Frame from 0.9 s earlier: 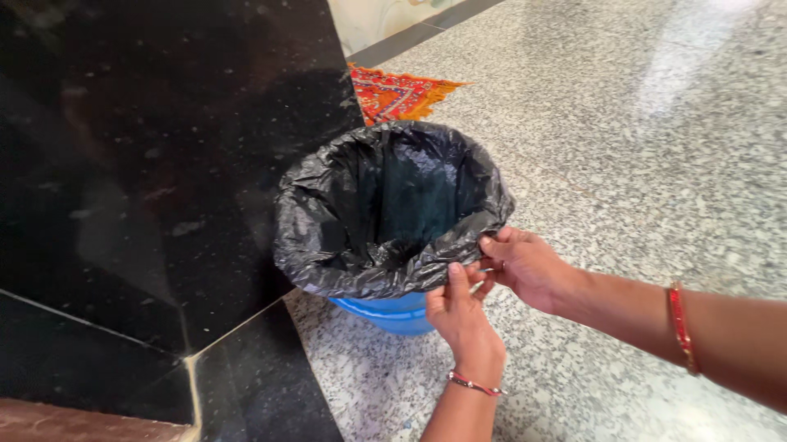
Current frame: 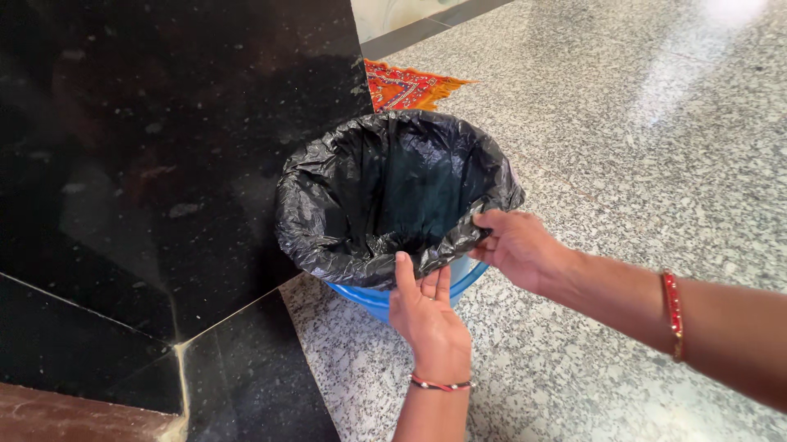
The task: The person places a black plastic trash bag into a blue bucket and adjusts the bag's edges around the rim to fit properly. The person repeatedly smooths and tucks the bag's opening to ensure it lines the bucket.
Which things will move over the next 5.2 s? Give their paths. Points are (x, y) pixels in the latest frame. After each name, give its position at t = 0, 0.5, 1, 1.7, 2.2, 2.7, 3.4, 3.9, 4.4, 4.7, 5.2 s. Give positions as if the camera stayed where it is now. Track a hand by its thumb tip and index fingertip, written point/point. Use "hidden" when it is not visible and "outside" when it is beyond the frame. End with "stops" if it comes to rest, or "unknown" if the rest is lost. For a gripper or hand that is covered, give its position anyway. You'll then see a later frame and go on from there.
black plastic trash bag: (396, 199) (390, 200) (393, 198) (417, 191) (419, 194) (424, 196) (457, 196) (475, 180) (469, 179) stops
blue plastic bucket: (391, 295) (391, 295) (391, 295) (415, 287) (395, 288) (396, 284) (445, 288) (437, 273) stops
left hand: (399, 258)/(409, 256) (399, 258)/(385, 251) (387, 259)/(377, 249) (352, 253)/(347, 255) (451, 256)/(440, 248) (442, 260)/(430, 254) (441, 256)/(433, 246) (389, 251)/(396, 261) (414, 247)/(427, 245) (425, 250)/(439, 244) (411, 251)/(422, 246)
right hand: (480, 217)/(474, 218) (473, 219)/(469, 223) (519, 197)/(520, 184) (511, 197)/(508, 201) (507, 211)/(504, 206) (525, 201)/(523, 196) (558, 201)/(555, 193) (534, 221)/(526, 228) (519, 228)/(519, 235) stops

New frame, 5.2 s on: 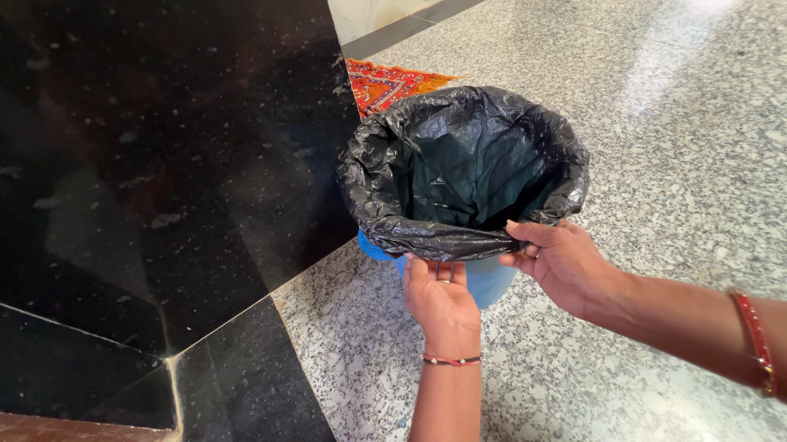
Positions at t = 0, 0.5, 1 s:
left hand: (409, 249)/(419, 244) (467, 233)/(452, 230) (442, 242)/(426, 231)
right hand: (512, 223)/(516, 230) (517, 222)/(515, 227) (541, 198)/(537, 193)

